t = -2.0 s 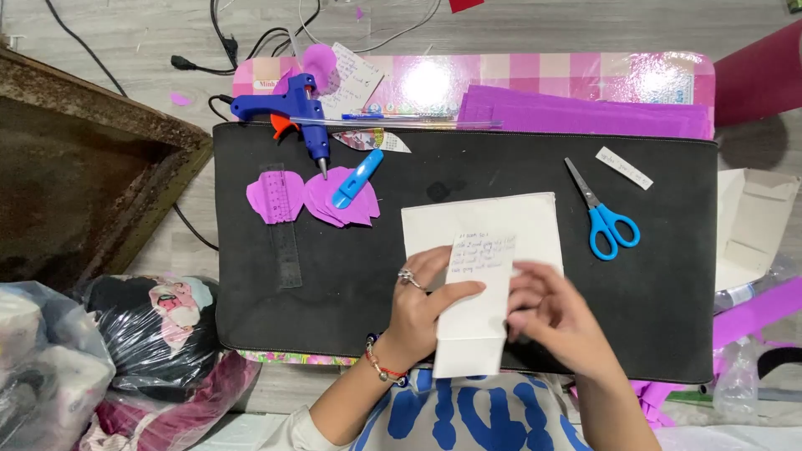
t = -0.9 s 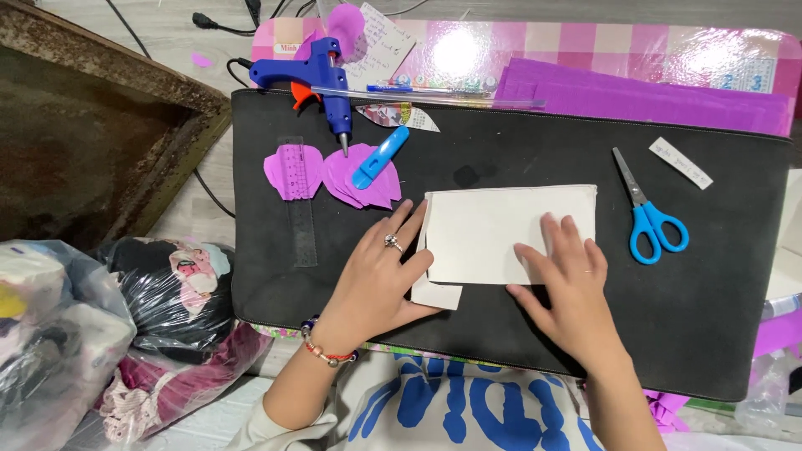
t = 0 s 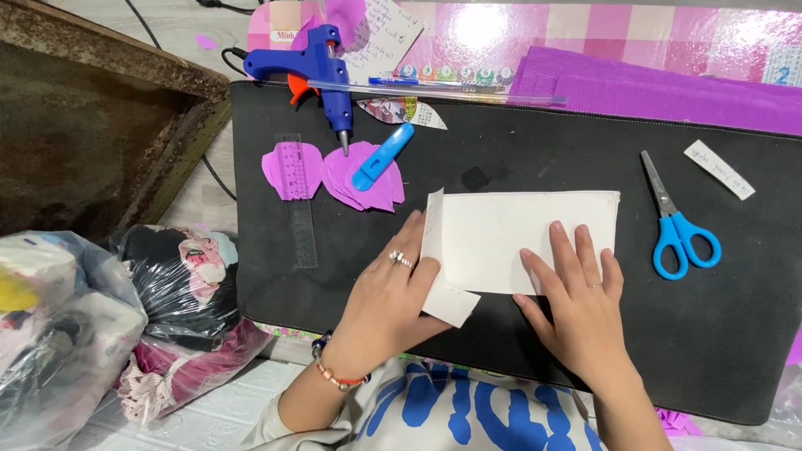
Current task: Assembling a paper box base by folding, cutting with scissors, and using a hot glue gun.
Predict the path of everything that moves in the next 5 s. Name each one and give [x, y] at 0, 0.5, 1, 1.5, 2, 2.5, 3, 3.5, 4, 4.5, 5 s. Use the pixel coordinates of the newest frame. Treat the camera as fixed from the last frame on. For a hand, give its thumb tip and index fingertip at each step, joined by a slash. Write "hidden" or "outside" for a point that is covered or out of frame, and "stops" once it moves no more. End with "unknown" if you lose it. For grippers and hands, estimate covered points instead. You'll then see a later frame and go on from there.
left hand: [457, 308]/[428, 274] [488, 308]/[446, 290] [458, 321]/[457, 250] [457, 311]/[457, 247] [451, 301]/[456, 230] [454, 299]/[456, 227] [456, 297]/[453, 225] [457, 292]/[454, 225] [462, 293]/[463, 225] [456, 297]/[465, 224] [440, 323]/[464, 220]
right hand: [521, 296]/[526, 254] [493, 315]/[500, 287] [475, 303]/[463, 301] [474, 313]/[467, 305] [468, 299]/[459, 291] [470, 300]/[460, 291] [472, 299]/[462, 291] [475, 294]/[471, 284] stops

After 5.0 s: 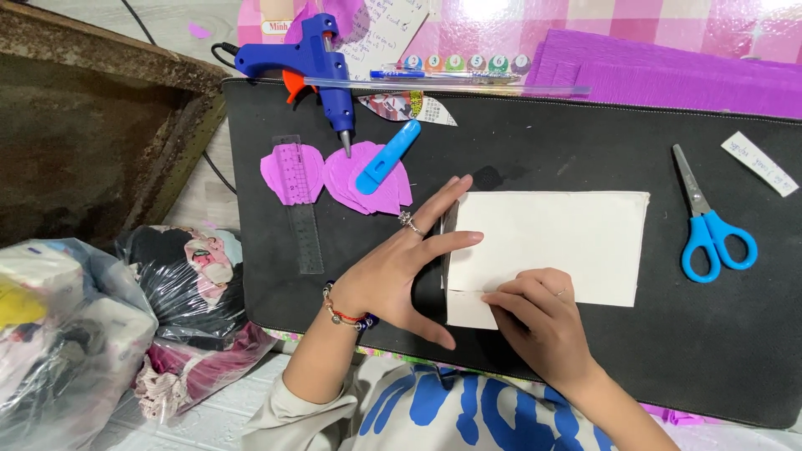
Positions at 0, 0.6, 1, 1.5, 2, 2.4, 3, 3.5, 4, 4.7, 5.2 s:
cardboard panel with handwriting and printed warning label: [449, 261] [449, 260] [450, 260] [452, 254] [453, 257] [452, 255] [455, 257] [454, 257] [453, 258] [447, 275] [455, 306]
left hand: [456, 348]/[480, 240] [464, 324]/[481, 241] [469, 316]/[481, 240] [476, 304]/[482, 242] [478, 307]/[486, 238] [480, 304]/[484, 234] [481, 302]/[492, 240] [478, 299]/[488, 234] [479, 301]/[489, 235] [440, 291]/[410, 238] [441, 314]/[385, 231]
right hand: [491, 301]/[489, 299] [490, 303]/[488, 299] [490, 304]/[488, 299] [492, 299]/[488, 291] [494, 297]/[492, 294] [496, 297]/[492, 292] [494, 300]/[493, 285] [497, 303]/[495, 301] [493, 301]/[488, 293] [721, 269]/[739, 254] [720, 280]/[735, 265]

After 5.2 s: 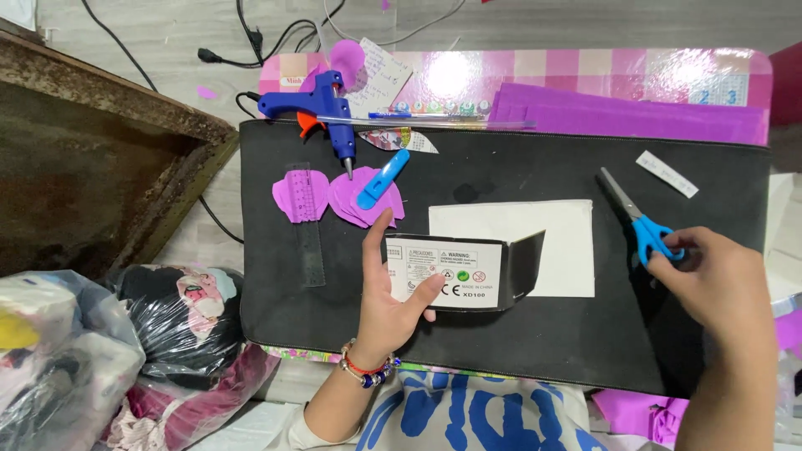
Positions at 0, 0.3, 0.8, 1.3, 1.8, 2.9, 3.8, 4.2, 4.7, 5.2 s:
cardboard panel with handwriting and printed warning label: [451, 272] [446, 274] [459, 278] [460, 279] [461, 277] [467, 282] [470, 279] [474, 278] [395, 244] [395, 252]
blue-handled scissors: [640, 222] [621, 341] [533, 346] [531, 342] [532, 341] [534, 333] [535, 316] [538, 301] [669, 242] [642, 233]
small black-and-white cardboard flap: hidden hidden hidden hidden hidden hidden hidden [558, 266] [558, 266] [507, 208]
left hand: [440, 279]/[392, 216] [433, 282]/[384, 221] [450, 289]/[402, 228] [451, 288]/[404, 229] [454, 286]/[408, 231] [465, 295]/[418, 237] [472, 293]/[432, 238] [475, 289]/[440, 232] [393, 258]/[334, 213] [387, 264]/[352, 228]
right hand: [656, 261]/[665, 249] [638, 360]/[597, 344] [535, 374]/[501, 371] [530, 373]/[503, 365] [529, 372]/[517, 374] [519, 361]/[529, 379] [523, 335]/[520, 360] [523, 320]/[520, 345] [667, 280]/[685, 288] [496, 236]/[501, 173]

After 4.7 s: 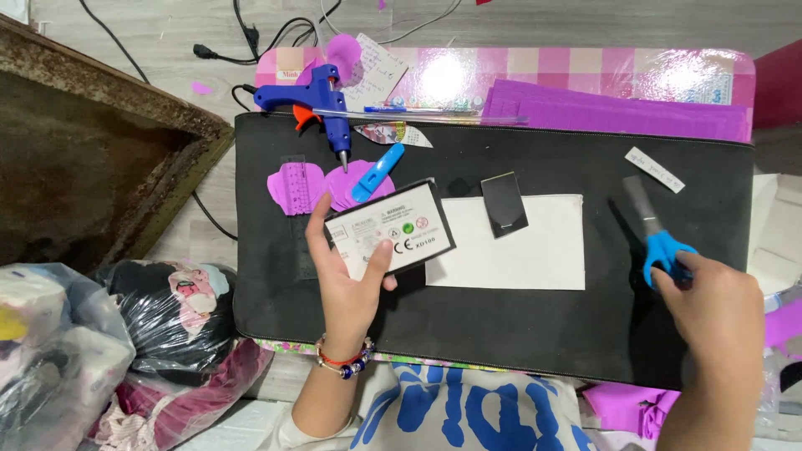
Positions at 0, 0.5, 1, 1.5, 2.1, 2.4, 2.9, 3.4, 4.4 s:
cardboard panel with handwriting and printed warning label: [390, 231] [389, 241] [386, 256] [411, 299] [408, 275] [424, 253] [429, 246] stops
blue-handled scissors: [657, 236] [631, 223] stops
small black-and-white cardboard flap: [504, 204] [501, 200] [515, 154] stops
left hand: [388, 244]/[330, 200] [381, 251]/[348, 217] [375, 260]/[363, 242] [389, 271]/[392, 282] [414, 233]/[432, 222] [435, 331]/[423, 239] [434, 291]/[426, 244] [429, 286]/[428, 245] [435, 285]/[436, 252]
right hand: [655, 271]/[671, 279] [489, 227]/[494, 165] [655, 178]/[670, 164] [755, 375]/[782, 372] [414, 261]/[410, 257] [436, 230]/[432, 235] [436, 215]/[426, 196] [434, 208]/[427, 199] [460, 178]/[444, 169]

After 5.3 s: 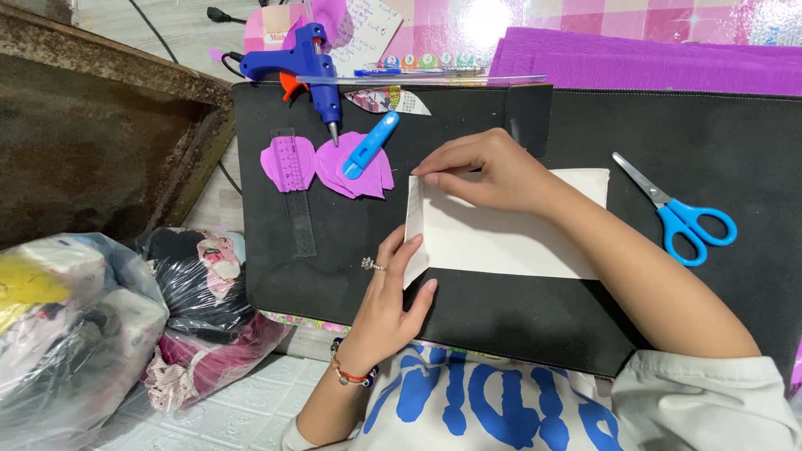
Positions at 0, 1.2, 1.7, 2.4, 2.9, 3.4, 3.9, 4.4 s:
blue-handled scissors: [669, 207] [669, 207] [669, 207] [669, 207] [647, 192] [647, 203] [669, 201] [671, 196]
left hand: [430, 284]/[422, 236] [430, 283]/[429, 233] [423, 276]/[422, 236] [421, 271]/[418, 237] [419, 274]/[417, 240] [420, 275]/[418, 240] stops
right hand: [428, 180]/[412, 175] [417, 201]/[422, 179] [657, 163]/[624, 147] [616, 216]/[609, 227] [637, 207]/[621, 220] [658, 194]/[648, 208] [659, 197]/[670, 184] [661, 195]/[672, 187]

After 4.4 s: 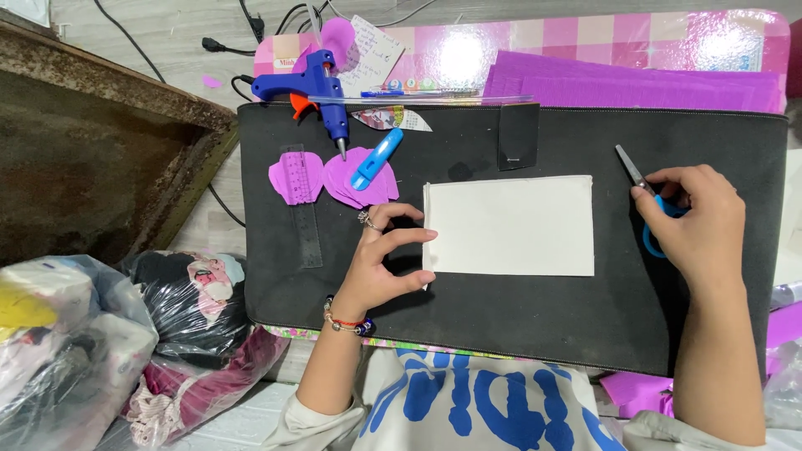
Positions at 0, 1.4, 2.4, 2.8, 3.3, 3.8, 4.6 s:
small black-and-white cardboard flap: [519, 135] [454, 176] [465, 153] [485, 159] [455, 176] [456, 186] [452, 186]
right hand: [639, 194]/[648, 187] [457, 175]/[447, 171] [473, 169]/[472, 157] [497, 159]/[492, 148] [456, 180]/[446, 171] [454, 187]/[447, 181] [453, 186]/[446, 182]

